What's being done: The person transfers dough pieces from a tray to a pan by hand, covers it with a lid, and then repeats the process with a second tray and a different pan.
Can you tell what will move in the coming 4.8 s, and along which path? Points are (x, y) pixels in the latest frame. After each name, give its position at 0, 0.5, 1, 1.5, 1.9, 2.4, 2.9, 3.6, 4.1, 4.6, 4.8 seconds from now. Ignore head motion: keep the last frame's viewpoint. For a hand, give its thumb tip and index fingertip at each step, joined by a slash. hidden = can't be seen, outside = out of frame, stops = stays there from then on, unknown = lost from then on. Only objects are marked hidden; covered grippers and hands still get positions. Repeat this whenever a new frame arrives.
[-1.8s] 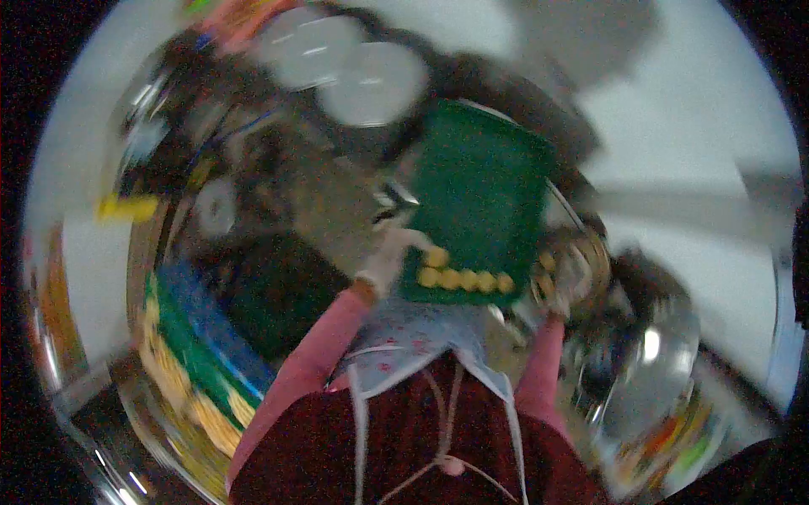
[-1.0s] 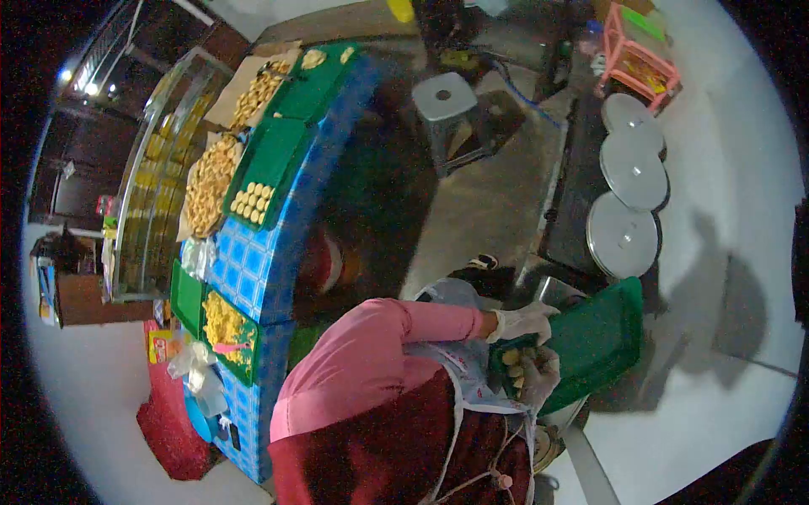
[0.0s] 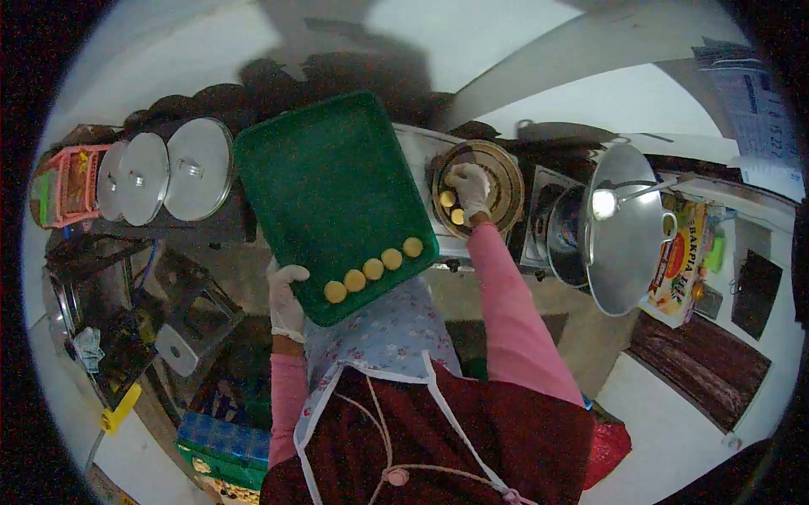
green plastic tray: (336, 206) (346, 199) (361, 185) (373, 184) (372, 181) (348, 191) (351, 186) (381, 173) (382, 172) (355, 186) (358, 184)
round yellow dough piece: (392, 259) (392, 259) (406, 242) (413, 247) (424, 231) (465, 161) stops
round yellow dough piece: (373, 269) (373, 269) (373, 269) (373, 269) (373, 269) (373, 269) (373, 269) (402, 241) (447, 199) (476, 157) (476, 158)
left hand: (298, 276)/(301, 271) (310, 262)/(310, 233) (322, 242)/(327, 214) (335, 238)/(339, 210) (328, 234)/(334, 234) (307, 258)/(306, 238) (311, 249)/(316, 246) (343, 229)/(344, 195) (340, 230)/(342, 212) (316, 249)/(318, 244) (318, 253)/(315, 237)
right hand: (452, 179)/(455, 172) (434, 185)/(425, 171) (413, 246)/(402, 226) (419, 253)/(410, 232) (429, 232)/(423, 212) (463, 158)/(468, 155) (472, 155)/(475, 152) (402, 247)/(402, 228) (459, 194)/(450, 183) (476, 155)/(484, 153) (476, 155)/(484, 154)

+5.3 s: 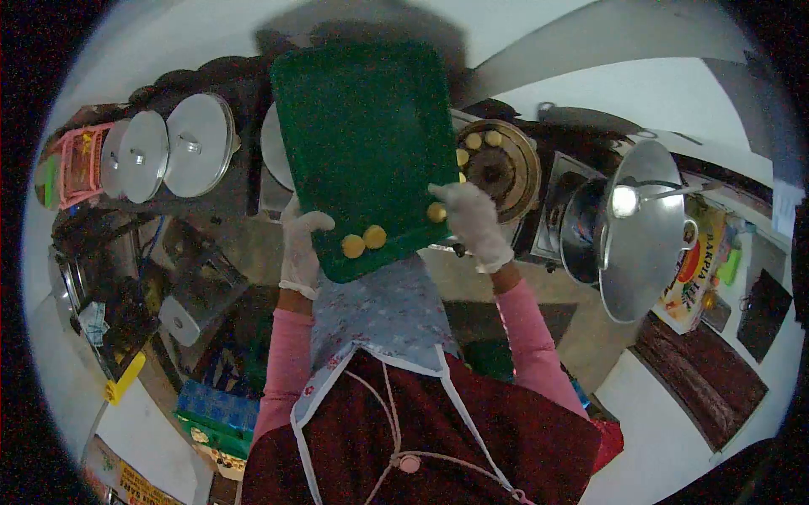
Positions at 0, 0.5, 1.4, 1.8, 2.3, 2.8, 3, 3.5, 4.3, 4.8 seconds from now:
green plastic tray: (367, 158) (387, 167) (381, 163) (380, 157) (383, 151) (366, 146) (359, 148) (352, 150) (346, 154) (338, 149)
round yellow dough piece: (436, 212) (442, 228) (448, 203) (454, 193) (474, 173) (512, 147) (510, 143) hidden hidden hidden
left hand: (327, 219)/(331, 183) (340, 227)/(344, 187) (337, 223)/(345, 186) (337, 213)/(345, 181) (336, 208)/(340, 179) (318, 213)/(322, 187) (313, 214)/(310, 190) (303, 217)/(311, 219) (300, 217)/(305, 197) (303, 214)/(297, 178)
right hand: (443, 205)/(442, 187) (451, 226)/(446, 218) (455, 204)/(439, 184) (455, 200)/(447, 174) (482, 181)/(472, 159) (513, 144)/(521, 137) (512, 144)/(518, 141) (507, 146)/(516, 141) (487, 138)/(498, 135) (487, 135)/(491, 128)

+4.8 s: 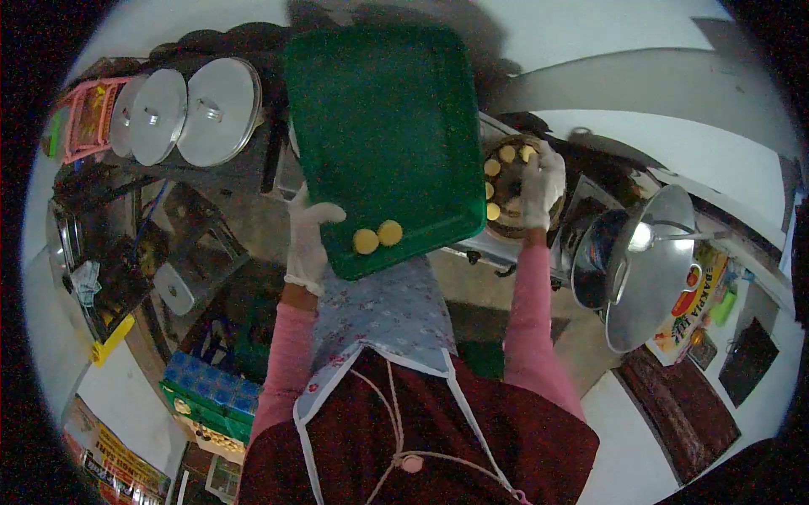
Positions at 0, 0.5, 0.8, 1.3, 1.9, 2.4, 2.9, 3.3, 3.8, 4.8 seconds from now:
green plastic tray: (386, 148) (409, 146) (412, 158) (409, 166) (396, 160) (392, 156) (387, 150) (389, 148) (383, 149) (409, 161)
round yellow dough piece: (389, 232) (398, 232) (397, 237) (394, 246) (547, 187) stops
left hand: (339, 212)/(335, 171) (357, 207)/(357, 164) (358, 216)/(366, 172) (355, 219)/(363, 182) (341, 220)/(348, 187) (338, 211)/(344, 205) (317, 195)/(340, 205) (333, 207)/(336, 201) (325, 208)/(331, 192) (354, 218)/(359, 179)
right hand: (527, 154)/(531, 147) (401, 243)/(402, 215) (398, 246)/(398, 221) (395, 254)/(395, 236) (546, 182)/(554, 183) (542, 174)/(552, 173) (546, 180)/(555, 179) (548, 184)/(552, 186) (547, 183)/(551, 184) (362, 261)/(360, 232)

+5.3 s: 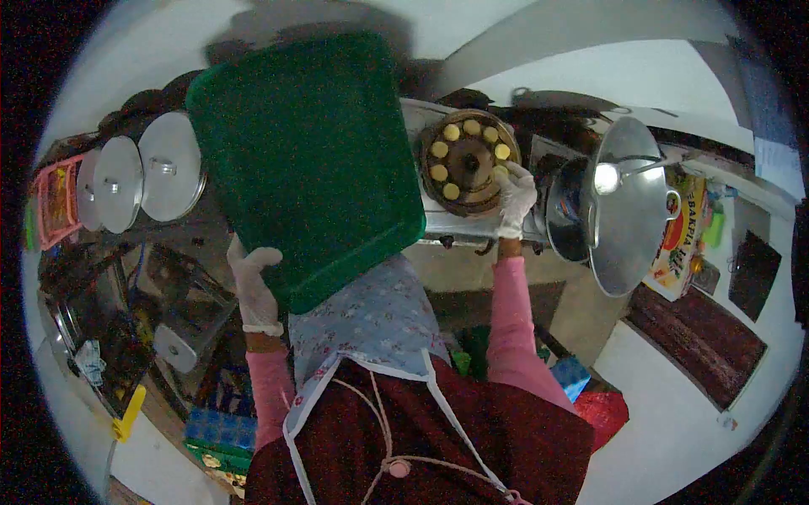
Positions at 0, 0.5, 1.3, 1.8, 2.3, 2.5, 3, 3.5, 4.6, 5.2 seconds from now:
green plastic tray: (306, 168) (290, 179) (239, 212) (168, 395) (229, 448) (215, 438) (174, 431) (198, 435) (348, 448) (369, 464)
green plastic tray: (226, 462) (226, 462) (226, 462) (226, 462) (226, 462) (226, 462) (281, 485) (301, 472) (388, 370) (338, 385)
left hand: (270, 255)/(263, 220) (243, 270)/(266, 271) (205, 314)/(231, 304) (204, 418)/(192, 410) (248, 465)/(246, 464) (267, 474)/(255, 455) (286, 452)/(284, 445) (310, 468)/(310, 464) (350, 475)/(360, 467) (306, 481)/(323, 472)
right hand: (498, 172)/(510, 163) (504, 169)/(509, 169) (426, 167)/(418, 171) (156, 354)/(169, 358) (205, 413)/(206, 410) (192, 411)/(192, 408) (153, 402)/(152, 395) (169, 409)/(171, 406) (323, 438)/(324, 437) (345, 498)/(353, 499)

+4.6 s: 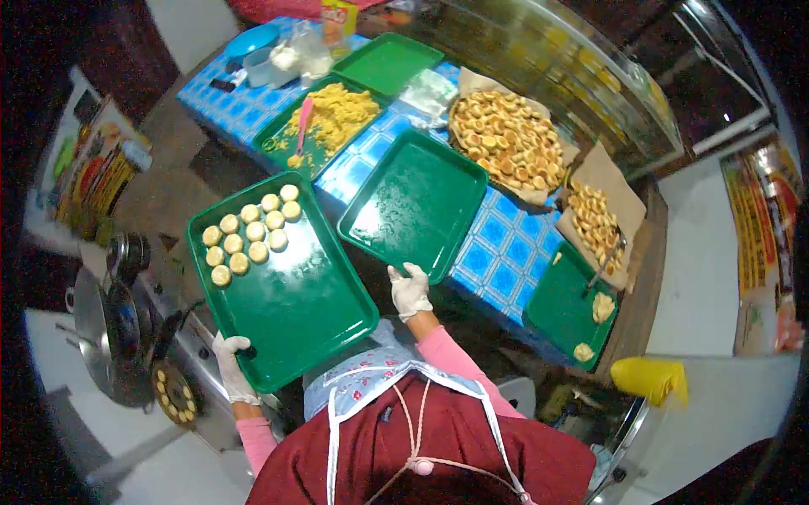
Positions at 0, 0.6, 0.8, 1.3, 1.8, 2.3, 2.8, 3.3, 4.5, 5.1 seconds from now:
green plastic tray: (415, 205) (396, 173) (396, 173) (396, 173) (396, 173) (396, 173) hidden hidden hidden hidden
green plastic tray: (281, 280) (306, 306) (296, 319) (201, 352) (183, 411) (169, 450) (174, 449) (172, 433) (178, 433) (181, 437)
round yellow dough piece: (277, 240) (277, 240) (277, 240) (156, 339) (142, 408) (144, 374) (162, 371) (169, 366) stops
round yellow dough piece: (291, 211) (291, 211) (291, 211) (291, 211) (291, 211) (291, 211) (291, 211) (157, 418) (144, 378) (159, 361)
left hand: (240, 339)/(242, 321) (291, 384)/(285, 353) (291, 393)/(281, 366) (223, 403)/(214, 385) (219, 450)/(207, 439) (200, 476)/(201, 474) (198, 470)/(201, 471) (196, 455)/(196, 454) (202, 454)/(201, 454) (205, 457)/(205, 457)
right hand: (401, 264)/(403, 261) (387, 210)/(384, 193) (318, 225)/(311, 219) (213, 302)/(221, 300) (167, 385)/(168, 378) (156, 370)/(154, 367) (165, 370)/(165, 371) (155, 410)/(155, 410) (145, 380)/(145, 374) (158, 361)/(157, 359)

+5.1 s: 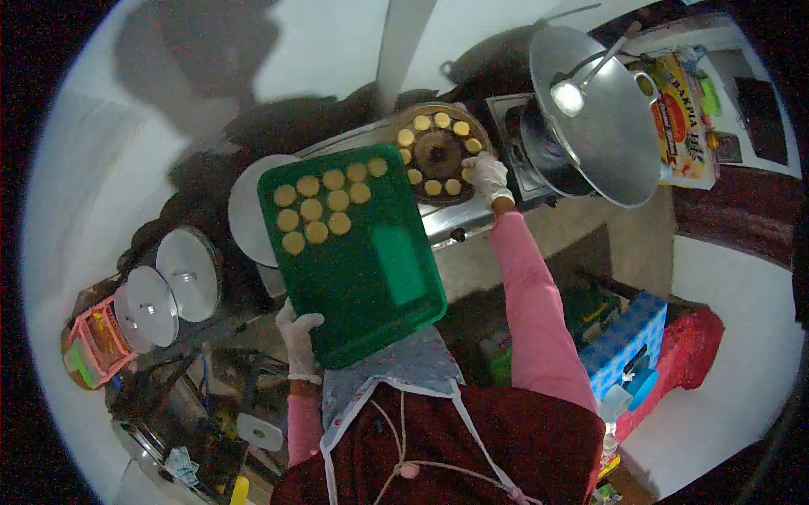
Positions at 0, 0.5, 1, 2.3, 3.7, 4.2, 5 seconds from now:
green plastic tray: (353, 254) (365, 265) (355, 270) (327, 252) (316, 240) (314, 233) (315, 241)
round yellow dough piece: (359, 193) (359, 193) (373, 224) (472, 163) (470, 165) (472, 161) (471, 159)
left hand: (317, 318)/(314, 293) (324, 324)/(320, 290) (323, 327)/(321, 297) (301, 326)/(294, 314) (290, 311)/(284, 293) (288, 306)/(287, 285) (287, 313)/(292, 309)
right hand: (468, 167)/(472, 163) (394, 198)/(398, 195) (371, 209)/(382, 202) (479, 159)/(487, 160) (463, 131)/(466, 130) (478, 167)/(478, 161) (444, 186)/(444, 177)

